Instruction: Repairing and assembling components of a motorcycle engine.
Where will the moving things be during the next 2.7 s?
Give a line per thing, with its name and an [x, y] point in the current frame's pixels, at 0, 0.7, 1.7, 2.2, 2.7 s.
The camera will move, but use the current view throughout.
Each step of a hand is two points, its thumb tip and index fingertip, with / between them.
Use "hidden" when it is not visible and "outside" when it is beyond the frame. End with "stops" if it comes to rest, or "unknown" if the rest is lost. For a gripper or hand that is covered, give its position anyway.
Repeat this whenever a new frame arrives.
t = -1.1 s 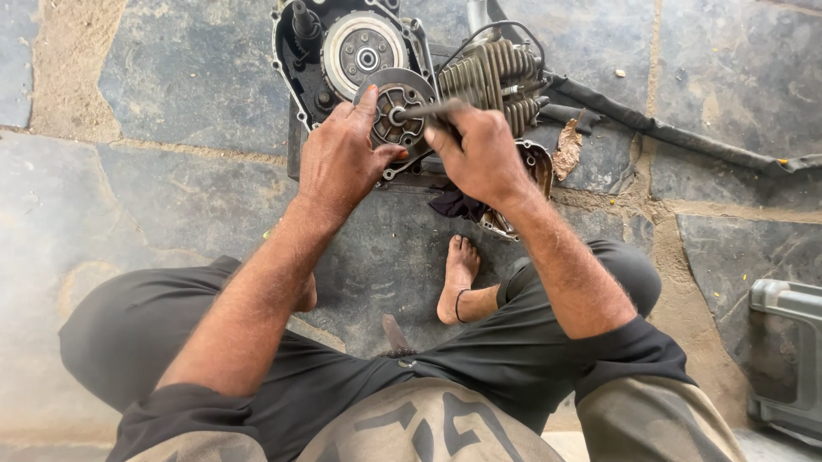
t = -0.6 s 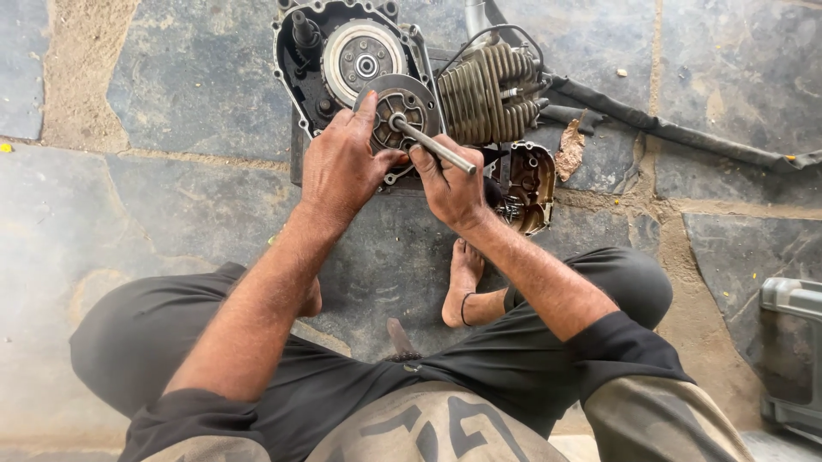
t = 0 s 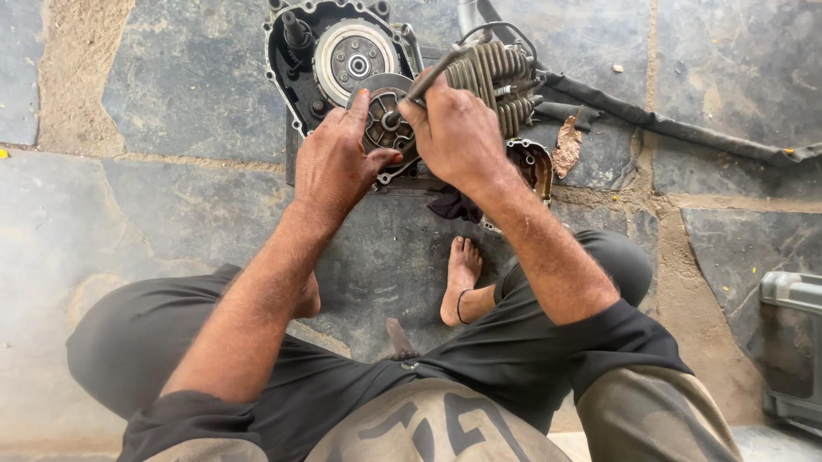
metal T-handle socket wrench: [428, 80] [404, 72] [419, 54] [610, 144] hidden
round metal rotor cover plate: [389, 121] [389, 121] [405, 118] [398, 90] [481, 170]
left hand: [400, 162]/[358, 88] [399, 160]/[361, 87] [408, 159]/[381, 100] [390, 111]/[387, 121] [470, 180]/[461, 193]
right hand: [404, 101]/[419, 99] [374, 80]/[409, 107] [401, 57]/[410, 59] [644, 56]/[624, 72] unknown

